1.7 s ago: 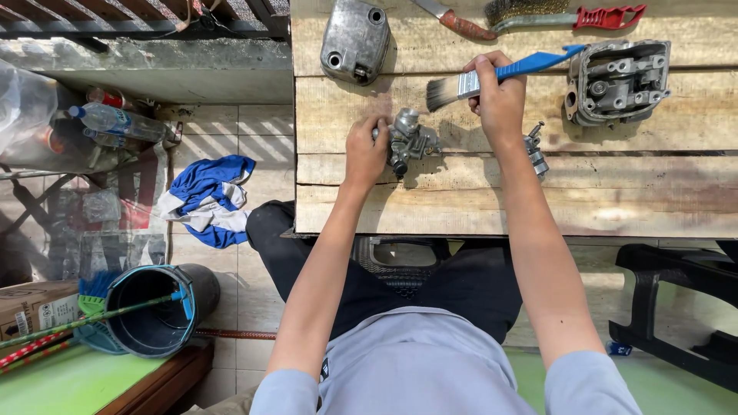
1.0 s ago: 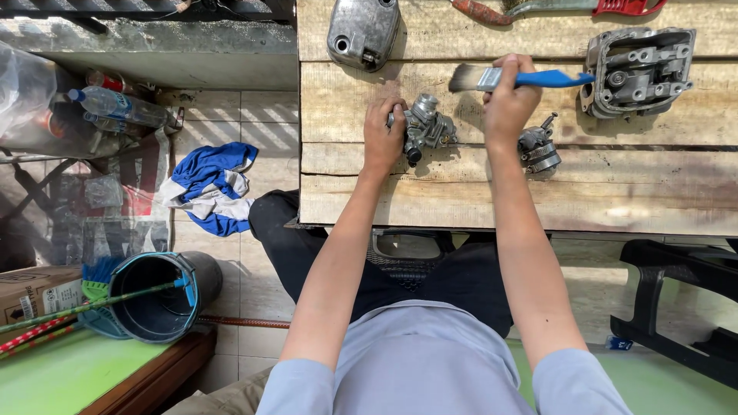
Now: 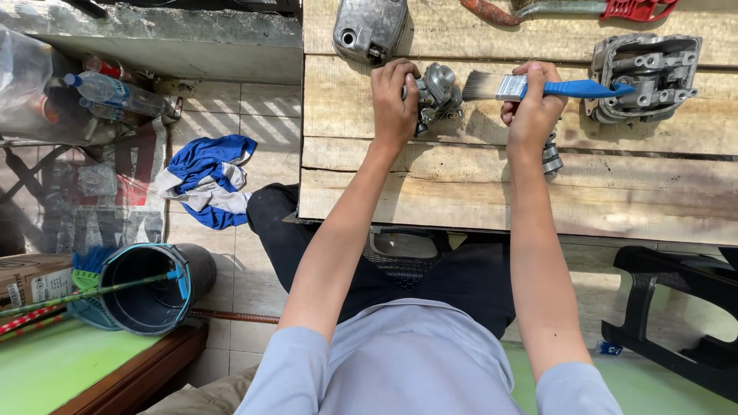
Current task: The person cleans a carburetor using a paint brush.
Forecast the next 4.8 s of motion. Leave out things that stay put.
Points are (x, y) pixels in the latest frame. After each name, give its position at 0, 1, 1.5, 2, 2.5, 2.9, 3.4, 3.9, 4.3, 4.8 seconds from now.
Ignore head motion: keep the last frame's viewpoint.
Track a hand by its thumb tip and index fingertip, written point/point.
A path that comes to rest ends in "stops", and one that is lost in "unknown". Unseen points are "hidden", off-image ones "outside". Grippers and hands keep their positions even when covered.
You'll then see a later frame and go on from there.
silver metal carburetor: (435, 95) (440, 107) (435, 119) (412, 128) (417, 95) (416, 98) stops
blue-handled paint brush: (542, 89) (523, 120) (519, 145) (479, 167) (503, 114) (465, 125) (462, 83) (479, 57) (464, 73) (468, 80)
left hand: (410, 76)/(414, 74) (433, 113)/(418, 82) (430, 133)/(402, 108) (394, 112)/(377, 102) (386, 76)/(394, 74) stops
right hand: (538, 62)/(521, 76) (518, 101)/(508, 98) (513, 125)/(499, 123) (452, 150)/(446, 142) (481, 101)/(482, 85) (442, 121)/(442, 122) (440, 76)/(437, 83) (461, 37)/(452, 46) (448, 58)/(437, 69) (454, 60)/(445, 68)

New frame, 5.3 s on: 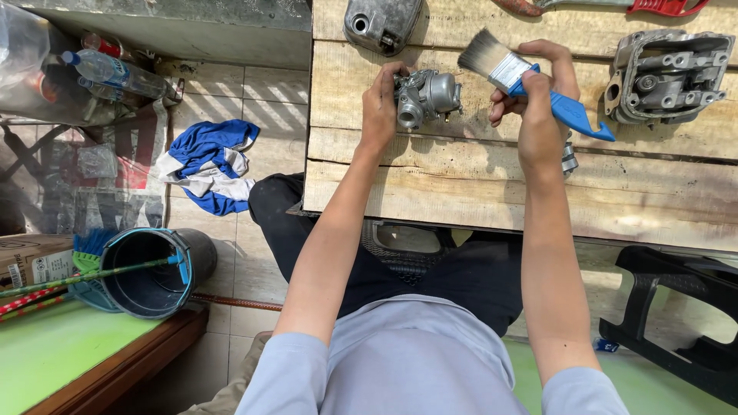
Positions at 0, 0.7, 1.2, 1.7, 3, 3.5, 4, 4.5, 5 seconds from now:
silver metal carburetor: (424, 96) (422, 94) (426, 94) (426, 91) (425, 81) stops
blue-handled paint brush: (533, 88) (493, 136) (469, 166) (506, 145) (517, 96) (504, 101) (509, 107) (507, 115) (452, 142)
right hand: (530, 70)/(519, 51) (485, 137)/(493, 110) (465, 158)/(459, 148) (494, 135)/(486, 127) (508, 83)/(495, 84) (495, 86)/(479, 92) (509, 95)/(498, 102) (508, 97)/(491, 106) (446, 137)/(443, 134)

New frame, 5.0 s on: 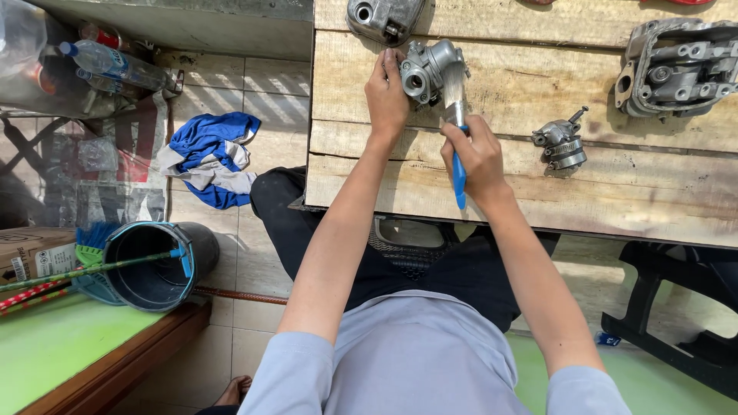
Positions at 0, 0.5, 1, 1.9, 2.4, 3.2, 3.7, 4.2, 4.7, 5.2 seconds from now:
blue-handled paint brush: (458, 135) (489, 108) (512, 108) (470, 135) (458, 128) (463, 135) (521, 130) (539, 126) (474, 107) (516, 86)
right hand: (452, 130)/(450, 127) (473, 112)/(469, 111) (503, 102)/(495, 102) (475, 117)/(468, 117) (452, 122)/(447, 119) (467, 119)/(459, 120) (513, 121)/(510, 115) (555, 118)/(531, 129) (470, 86)/(463, 83) (511, 55)/(500, 56)

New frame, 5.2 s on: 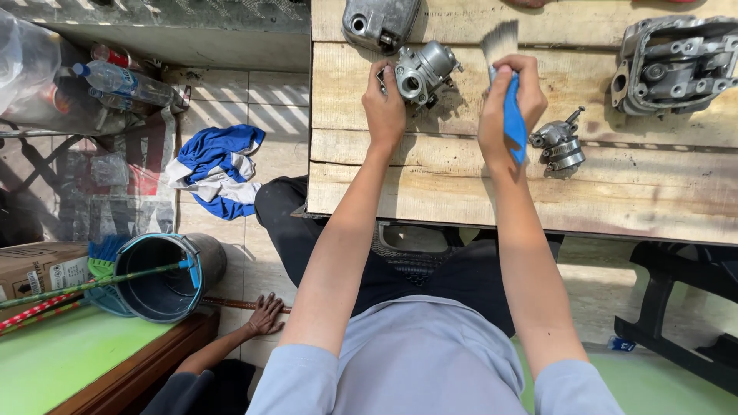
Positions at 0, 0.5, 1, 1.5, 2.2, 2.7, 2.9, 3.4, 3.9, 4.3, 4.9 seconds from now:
blue-handled paint brush: (507, 92) (491, 110) (484, 112) (489, 109) (502, 101) (489, 118) (463, 118) (470, 108) (479, 102) (505, 110) (477, 76)
right hand: (501, 63)/(490, 65) (489, 83)/(481, 83) (486, 83)/(476, 86) (485, 85)/(475, 89) (495, 75)/(485, 77) (490, 92)/(479, 92) (456, 94)/(449, 96) (462, 84)/(453, 84) (468, 79)/(459, 82) (491, 96)/(495, 82) (456, 73)/(460, 67)

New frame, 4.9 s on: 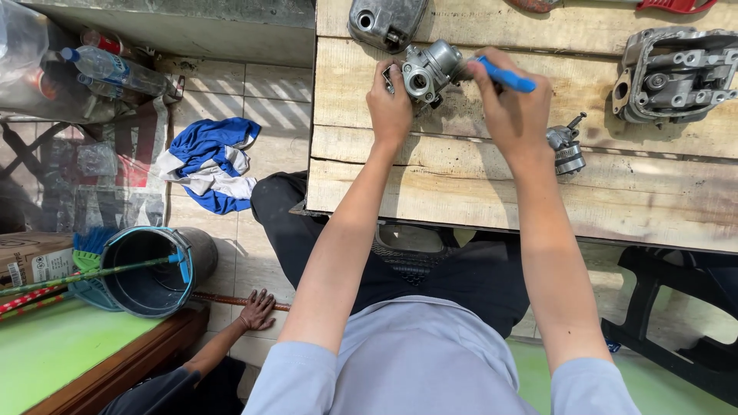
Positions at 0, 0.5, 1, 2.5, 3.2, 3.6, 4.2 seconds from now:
blue-handled paint brush: (487, 71) (476, 83) (481, 89) (480, 106) (507, 116) (490, 124) (494, 108)
right hand: (466, 68)/(469, 63) (460, 77)/(467, 66) (468, 81)/(471, 75) (463, 97)/(460, 94) (498, 93)/(495, 86) (484, 99)/(482, 91) (471, 102)/(470, 91)

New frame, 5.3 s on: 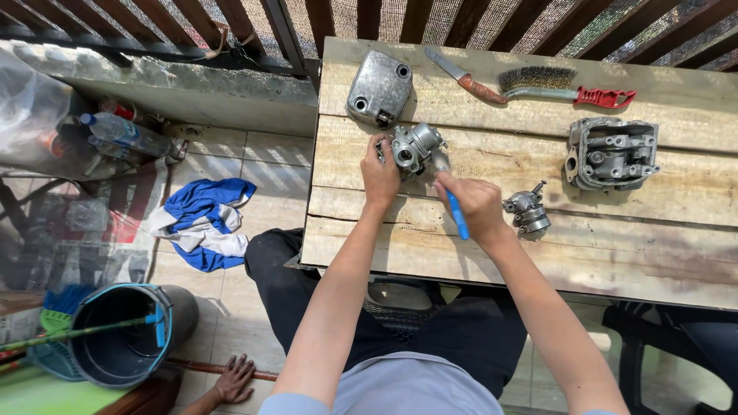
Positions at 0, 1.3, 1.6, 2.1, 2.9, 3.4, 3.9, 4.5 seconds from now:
blue-handled paint brush: (450, 194) (481, 176) (493, 164) (486, 171) (483, 161) (491, 149) (460, 173) (477, 166)
right hand: (437, 183)/(437, 174) (468, 161)/(476, 154) (482, 148)/(483, 139) (481, 156)/(476, 151) (468, 157)/(477, 140) (470, 143)/(474, 128) (443, 170)/(441, 157) (465, 158)/(467, 146)

